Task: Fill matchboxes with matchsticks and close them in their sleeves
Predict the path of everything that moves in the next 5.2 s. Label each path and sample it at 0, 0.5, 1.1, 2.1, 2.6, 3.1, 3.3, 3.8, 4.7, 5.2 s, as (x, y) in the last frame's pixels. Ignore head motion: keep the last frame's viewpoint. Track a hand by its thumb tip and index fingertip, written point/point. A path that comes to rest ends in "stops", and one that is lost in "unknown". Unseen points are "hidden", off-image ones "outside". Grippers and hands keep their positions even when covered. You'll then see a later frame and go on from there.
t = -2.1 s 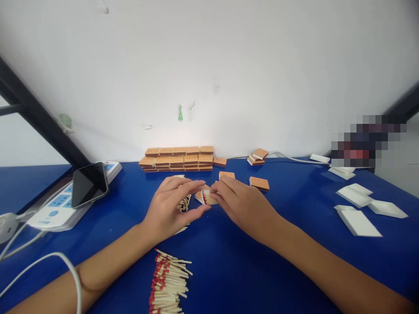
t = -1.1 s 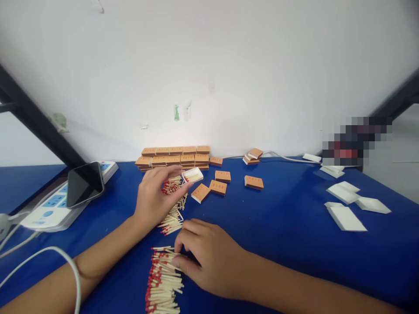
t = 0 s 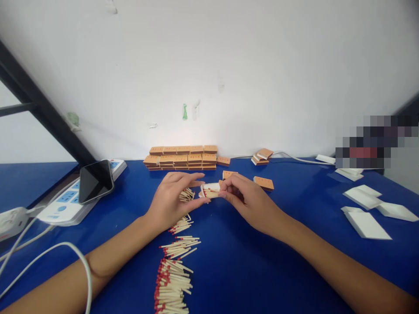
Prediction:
white matchbox tray: (211, 190) (212, 192) (207, 184) (207, 184) (214, 197) (208, 184) stops
small bunch of matchsticks: hidden hidden (188, 239) (200, 236) (216, 197) hidden hidden hidden hidden hidden
red-tipped matchstick: hidden hidden hidden hidden hidden (195, 229) (193, 230) (206, 208) hidden hidden
left hand: (208, 200)/(205, 175) (209, 201)/(206, 176) (205, 192)/(200, 172) (204, 192)/(199, 172) (214, 206)/(212, 180) (206, 193)/(200, 174) stops
right hand: (221, 190)/(223, 197) (223, 192)/(221, 195) (198, 237)/(203, 240) (207, 230)/(211, 233) (224, 190)/(225, 196) (206, 217)/(205, 215) (200, 227)/(201, 227) (215, 204)/(217, 210) (209, 212)/(206, 213) (195, 236)/(198, 242)

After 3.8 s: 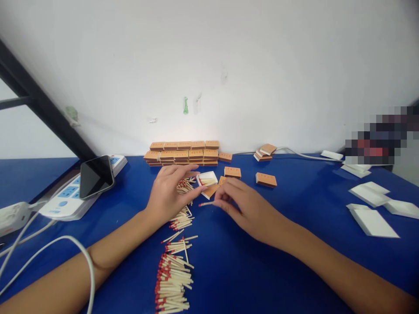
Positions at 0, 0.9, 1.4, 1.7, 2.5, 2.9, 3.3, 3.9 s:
white matchbox tray: (208, 179) (209, 180) (207, 179) (207, 179) (206, 178) (211, 185) (214, 191) (207, 178)
small bunch of matchsticks: hidden hidden (187, 238) (186, 231) (196, 218) (214, 186) (216, 192) hidden
left hand: (205, 188)/(200, 168) (207, 189)/(202, 168) (206, 187)/(201, 167) (205, 187)/(200, 166) (204, 186)/(199, 166) (210, 195)/(205, 171) (214, 201)/(212, 176) (205, 187)/(199, 167)
right hand: (217, 200)/(218, 206) (210, 208)/(207, 209) (196, 231)/(199, 238) (195, 225)/(200, 233) (205, 212)/(206, 218) (225, 184)/(225, 190) (224, 186)/(224, 191) (190, 225)/(194, 227)

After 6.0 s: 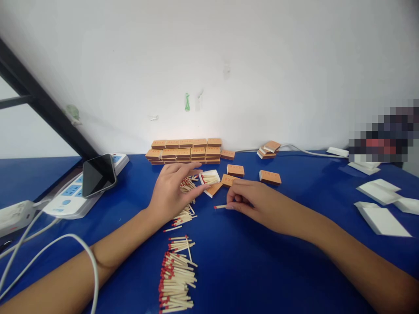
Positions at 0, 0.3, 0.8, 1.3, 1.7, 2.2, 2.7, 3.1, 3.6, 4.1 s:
white matchbox tray: (210, 178) (215, 185) (219, 192) (211, 175) (210, 176) (210, 175) (210, 176) (210, 176) (210, 175) (214, 181)
small bunch of matchsticks: (221, 207) (217, 186) (221, 192) hidden hidden hidden hidden hidden hidden hidden
small bunch of matchsticks: hidden hidden hidden hidden hidden hidden (199, 234) (202, 229) (199, 233) (216, 184)
left hand: (209, 186)/(204, 166) (213, 195)/(210, 171) (219, 203)/(218, 177) (209, 186)/(202, 167) (208, 185)/(201, 166) (208, 184)/(201, 165) (208, 184)/(202, 165) (207, 183)/(201, 166) (209, 184)/(202, 166) (212, 191)/(208, 168)
right hand: (229, 201)/(233, 208) (233, 182)/(235, 188) (231, 187)/(232, 191) (227, 200)/(229, 200) (223, 210)/(225, 214) (195, 241)/(201, 239) (207, 241)/(207, 239) (215, 224)/(219, 231) (208, 231)/(212, 233) (227, 187)/(227, 193)

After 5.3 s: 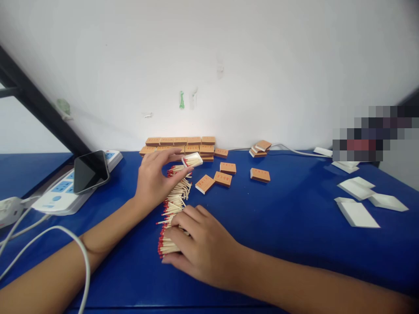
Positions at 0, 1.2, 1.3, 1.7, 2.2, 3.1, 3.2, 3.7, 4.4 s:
white matchbox tray: (192, 160) (193, 165) (194, 165) (195, 166) (195, 167) (200, 172) (202, 175) (208, 183) (202, 173)
pile of red-tipped matchsticks: (170, 242) (181, 217) stops
small bunch of matchsticks: hidden hidden hidden (190, 228) (190, 226) (217, 180) (206, 177) (209, 182) hidden
left hand: (191, 168)/(183, 151) (192, 173)/(186, 155) (193, 173)/(186, 156) (194, 174)/(187, 156) (194, 175)/(188, 156) (198, 181)/(193, 161) (201, 185)/(197, 163) (206, 192)/(203, 168) (200, 183)/(195, 162)
right hand: (162, 262)/(172, 241) (205, 202)/(207, 205) (206, 205)/(208, 208) (200, 225)/(202, 227) (197, 221)/(202, 226) (225, 177)/(231, 187) (223, 175)/(228, 184) (217, 180)/(218, 182) (223, 190)/(224, 192)

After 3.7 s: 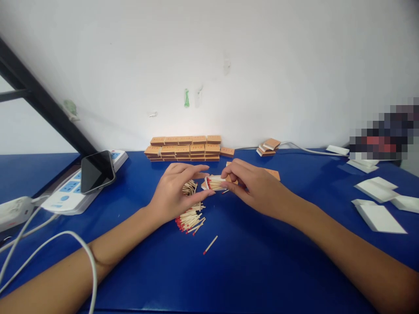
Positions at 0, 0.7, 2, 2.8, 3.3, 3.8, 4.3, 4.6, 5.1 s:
white matchbox tray: (215, 183) (209, 173) (211, 175) (210, 174) (210, 174) (210, 174) (210, 174) (214, 178) (210, 172)
red-tipped matchstick: (210, 245) (210, 245) (216, 191) hidden hidden hidden hidden hidden hidden
small bunch of matchsticks: hidden hidden hidden (198, 228) (200, 234) (203, 247) (205, 222) (218, 175) hidden
left hand: (213, 193)/(210, 167) (206, 183)/(202, 161) (208, 185)/(204, 162) (207, 183)/(203, 161) (208, 184)/(203, 162) (208, 183)/(203, 161) (207, 183)/(203, 161) (212, 188)/(207, 165) (208, 182)/(202, 162)
right hand: (225, 180)/(226, 182) (230, 190)/(231, 192) (223, 188)/(225, 194) (207, 223)/(205, 222) (206, 223)/(210, 227) (206, 242)/(206, 241) (213, 211)/(216, 217) (230, 171)/(230, 175) (219, 191)/(218, 192)

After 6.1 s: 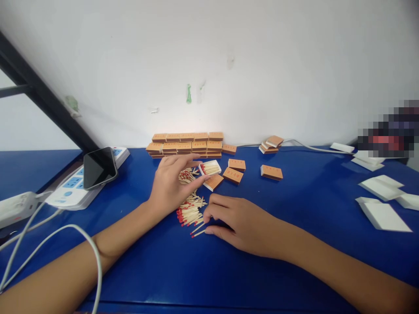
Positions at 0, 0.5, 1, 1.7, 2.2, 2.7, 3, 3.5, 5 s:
white matchbox tray: (210, 167) (209, 168) (218, 181) (211, 169) (211, 169) (210, 168) (215, 174) (209, 168) (215, 176)
small bunch of matchsticks: (198, 231) (201, 223) (220, 179) hidden hidden hidden hidden hidden hidden
small bunch of matchsticks: hidden hidden hidden (201, 221) (202, 224) (205, 210) (217, 175) hidden hidden
left hand: (209, 178)/(202, 157) (208, 177)/(201, 157) (217, 190)/(214, 164) (209, 179)/(202, 158) (208, 178)/(202, 157) (207, 178)/(201, 156) (213, 185)/(207, 161) (208, 178)/(201, 157) (214, 186)/(208, 162)
right hand: (209, 229)/(206, 226) (209, 214)/(213, 220) (227, 173)/(228, 177) (210, 218)/(214, 221) (210, 221)/(212, 220) (215, 201)/(217, 207) (229, 171)/(229, 175) (213, 201)/(212, 203) (225, 176)/(222, 179)

